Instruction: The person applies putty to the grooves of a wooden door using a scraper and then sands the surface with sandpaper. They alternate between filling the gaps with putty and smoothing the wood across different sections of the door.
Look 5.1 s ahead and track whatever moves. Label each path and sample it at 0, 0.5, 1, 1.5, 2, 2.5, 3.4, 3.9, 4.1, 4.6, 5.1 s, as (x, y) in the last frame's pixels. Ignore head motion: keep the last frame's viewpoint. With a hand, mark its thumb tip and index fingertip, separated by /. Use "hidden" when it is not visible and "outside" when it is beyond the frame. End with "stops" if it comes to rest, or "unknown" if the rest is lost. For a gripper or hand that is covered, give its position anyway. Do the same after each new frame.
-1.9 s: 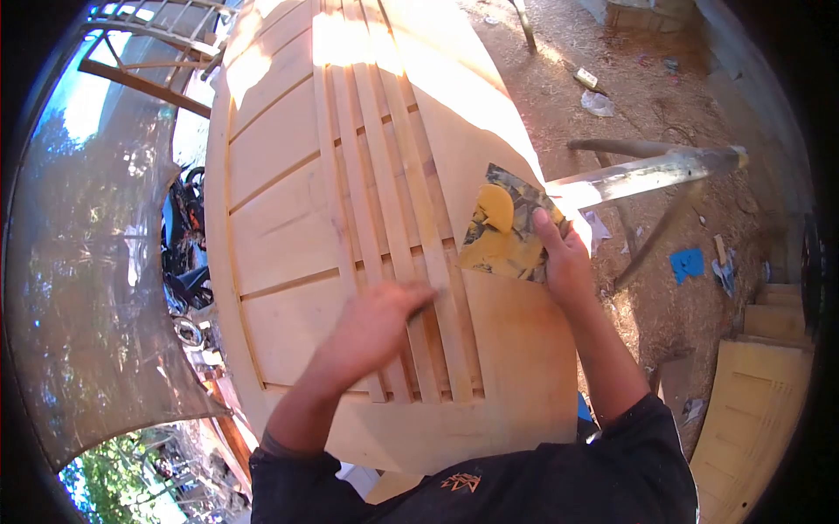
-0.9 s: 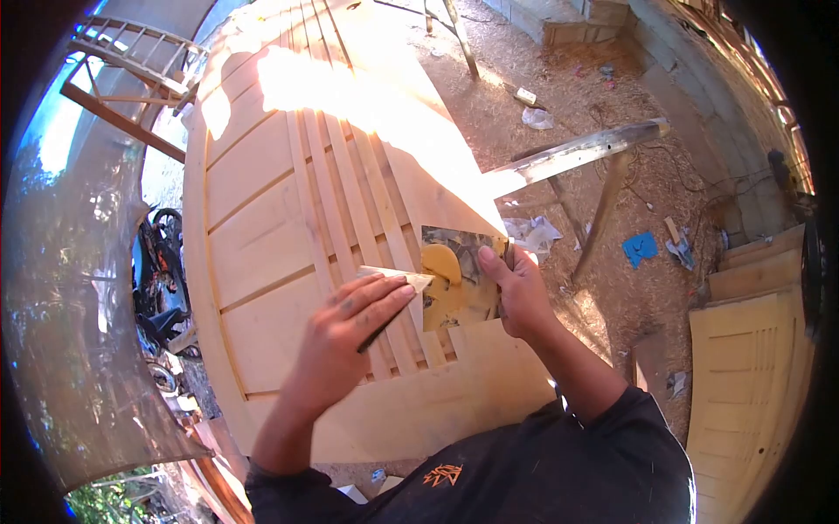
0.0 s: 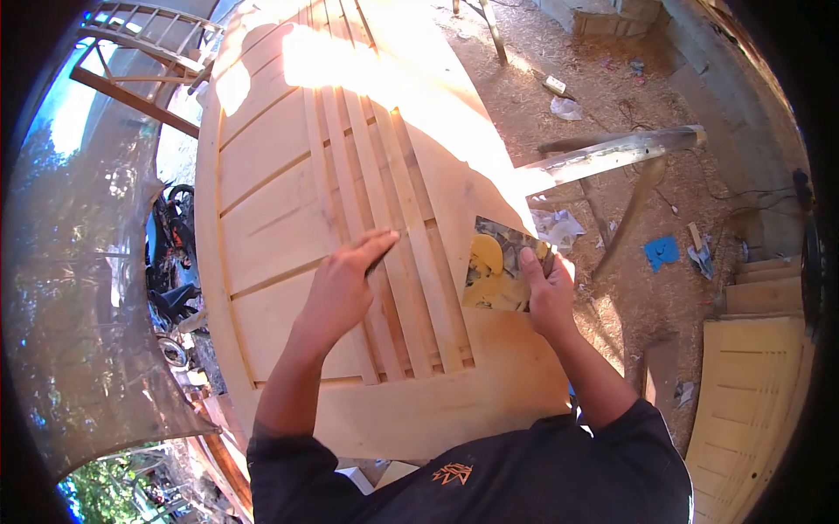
small steel putty scraper: (375, 254) (393, 247) (402, 284) (397, 255) (389, 255) (427, 377) (431, 376) (434, 401) (424, 337) (418, 357) (427, 372)
wide scraper with yellow putty: (507, 267) (509, 267) (509, 270) (510, 267) (510, 262) (507, 264) (506, 264) (558, 322) (565, 354) (592, 421) (596, 448)
left hand: (364, 275)/(398, 238) (379, 261)/(408, 232) (399, 307)/(430, 277) (388, 272)/(416, 241) (382, 275)/(406, 245) (434, 393)/(450, 369) (430, 391)/(456, 367) (423, 401)/(443, 381) (409, 357)/(433, 335) (417, 360)/(440, 335) (425, 366)/(446, 347)
right hand: (526, 249)/(517, 248) (531, 255)/(523, 264) (531, 260)/(524, 258) (533, 253)/(524, 252) (535, 251)/(523, 246) (532, 251)/(522, 248) (532, 249)/(522, 242) (579, 320)/(583, 303) (590, 354)/(594, 340) (614, 430)/(613, 419) (613, 453)/(611, 446)

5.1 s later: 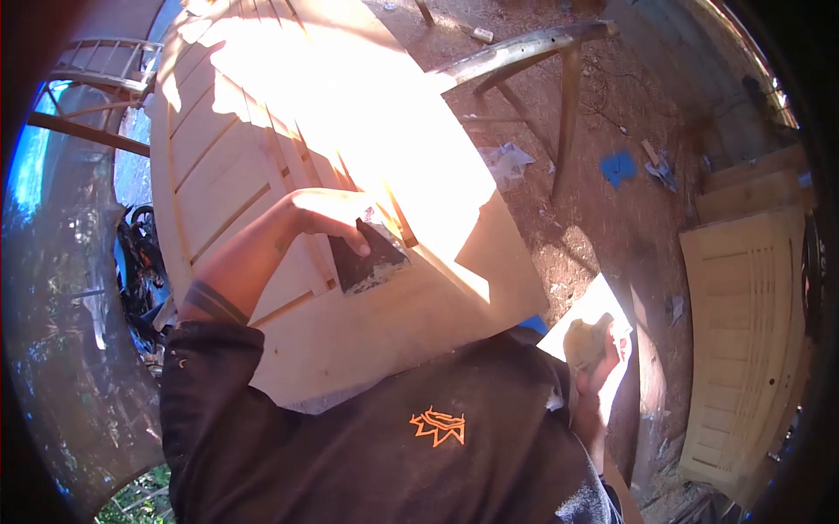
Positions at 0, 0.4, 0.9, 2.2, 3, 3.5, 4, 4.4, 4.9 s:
small steel putty scraper: (367, 255) (364, 236) (368, 236) (475, 372) (402, 349) (282, 321) (253, 268) (237, 155) (246, 35)
wide scraper with yellow putty: (586, 327) (586, 327) (571, 310) (546, 316) (453, 312) (337, 296) (318, 249) (382, 142) (415, 141)
left hand: (361, 245)/(383, 228) (361, 216)/(375, 207) (374, 218)/(381, 212) (478, 405)/(510, 364) (413, 382)/(435, 345) (302, 350)/(296, 331) (261, 309)/(271, 278) (231, 164)/(251, 134) (243, 37)/(243, 40)
right hand: (608, 329)/(604, 322) (609, 324)/(607, 318) (601, 308)/(601, 310) (569, 294)/(552, 291) (464, 295)/(450, 293) (351, 269)/(342, 263) (322, 241)/(330, 230) (399, 152)/(407, 140) (423, 150)/(434, 132)

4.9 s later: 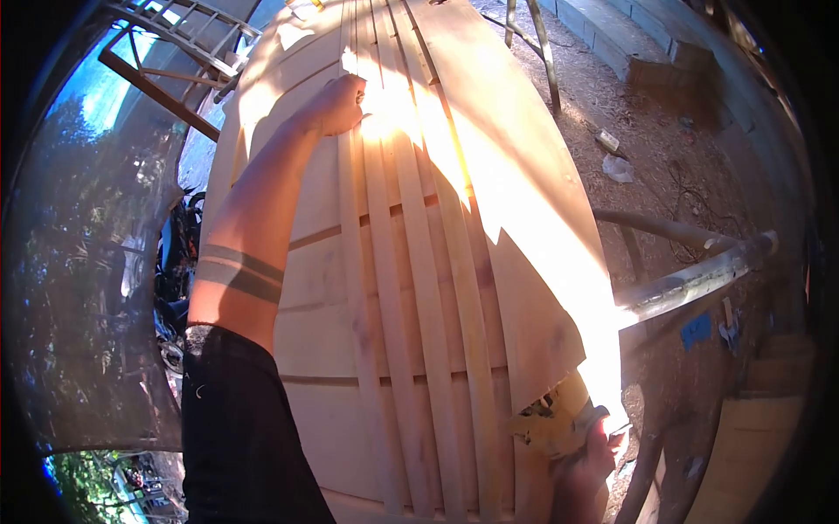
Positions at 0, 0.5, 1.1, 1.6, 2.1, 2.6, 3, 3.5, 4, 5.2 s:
small steel putty scraper: (359, 100) (346, 93) (363, 87) (376, 83) (387, 135) (378, 64) (385, 83) (392, 163) (420, 342) (356, 122)
wide scraper with yellow putty: (564, 414) (567, 416) (576, 425) (576, 423) (571, 413) (574, 432) (576, 418) (572, 403) (564, 414) (565, 376)
left hand: (353, 101)/(353, 107) (336, 107)/(344, 95) (379, 78)/(387, 70) (378, 95)/(385, 85) (369, 145)/(397, 126) (361, 74)/(381, 63) (361, 86)/(383, 79) (376, 172)/(407, 163) (402, 352)/(414, 309) (353, 150)/(372, 133)
right hand: (568, 433)/(589, 413) (606, 422)/(605, 408) (600, 440)/(595, 420) (600, 440)/(596, 420) (603, 425)/(598, 420) (580, 443)/(598, 425) (569, 442)/(593, 422) (601, 423)/(593, 411) (593, 421)/(599, 415) (594, 387)/(592, 375)

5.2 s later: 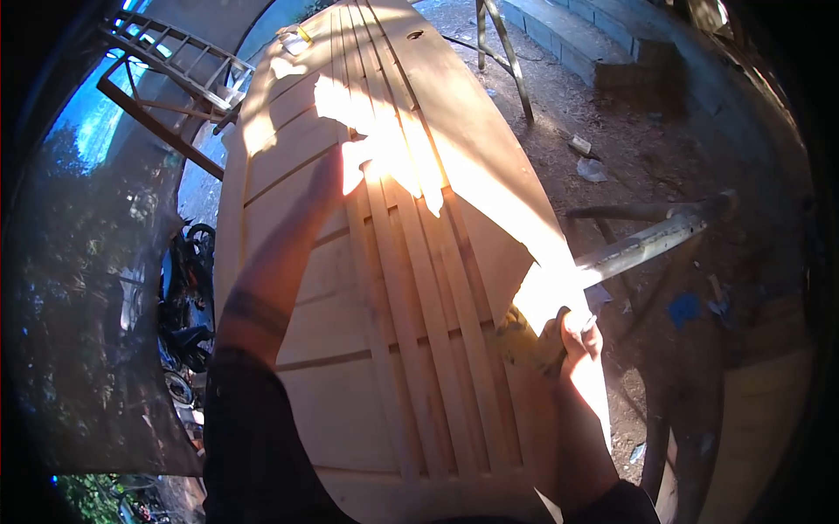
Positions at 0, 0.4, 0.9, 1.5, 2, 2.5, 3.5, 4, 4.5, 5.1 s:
small steel putty scraper: (359, 141) (360, 92) (378, 91) (379, 80) (384, 76) (386, 88) (408, 153) (441, 470) (316, 496) (345, 489)
wide scraper with yellow putty: (540, 318) (532, 320) (532, 327) (534, 324) (533, 324) (532, 316) (547, 313) (498, 360) (462, 435) (459, 446)
left hand: (358, 163)/(372, 150) (357, 92)/(354, 85) (372, 89)/(368, 84) (378, 80)/(371, 74) (390, 83)/(375, 80) (385, 100)/(378, 93) (416, 173)/(414, 169) (422, 469)/(438, 459) (324, 514)/(307, 488) (343, 507)/(378, 494)
right hand: (565, 321)/(564, 317) (561, 323)/(554, 329) (559, 326)/(551, 325) (564, 322)/(550, 328) (564, 322)/(550, 330) (563, 319)/(551, 322) (576, 311)/(576, 304) (522, 379)/(522, 348) (503, 426)/(479, 405) (492, 438)/(470, 424)

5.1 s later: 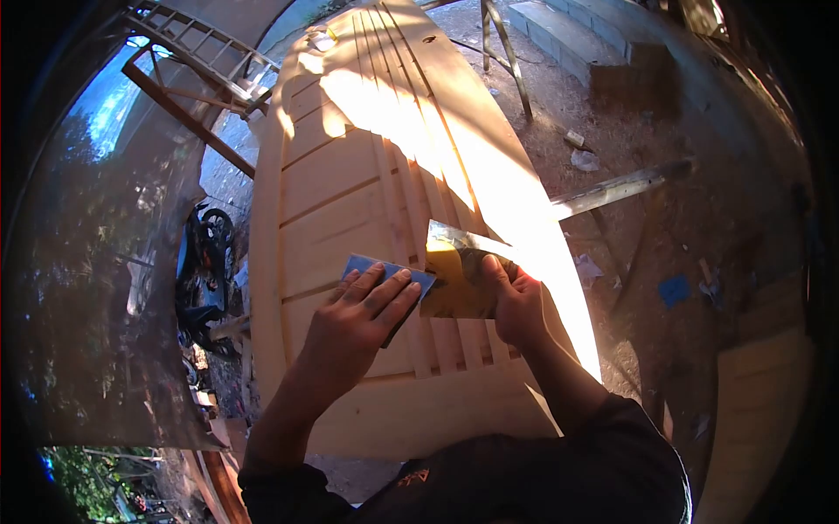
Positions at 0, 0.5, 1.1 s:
small steel putty scraper: (388, 291) (389, 146) (401, 129)
wide scraper with yellow putty: (467, 272) (523, 212) (520, 220)
left hand: (382, 319)/(413, 289) (380, 160)/(395, 144) (399, 137)/(414, 130)
right hand: (488, 256)/(474, 259) (544, 213)/(546, 210) (539, 215)/(539, 214)

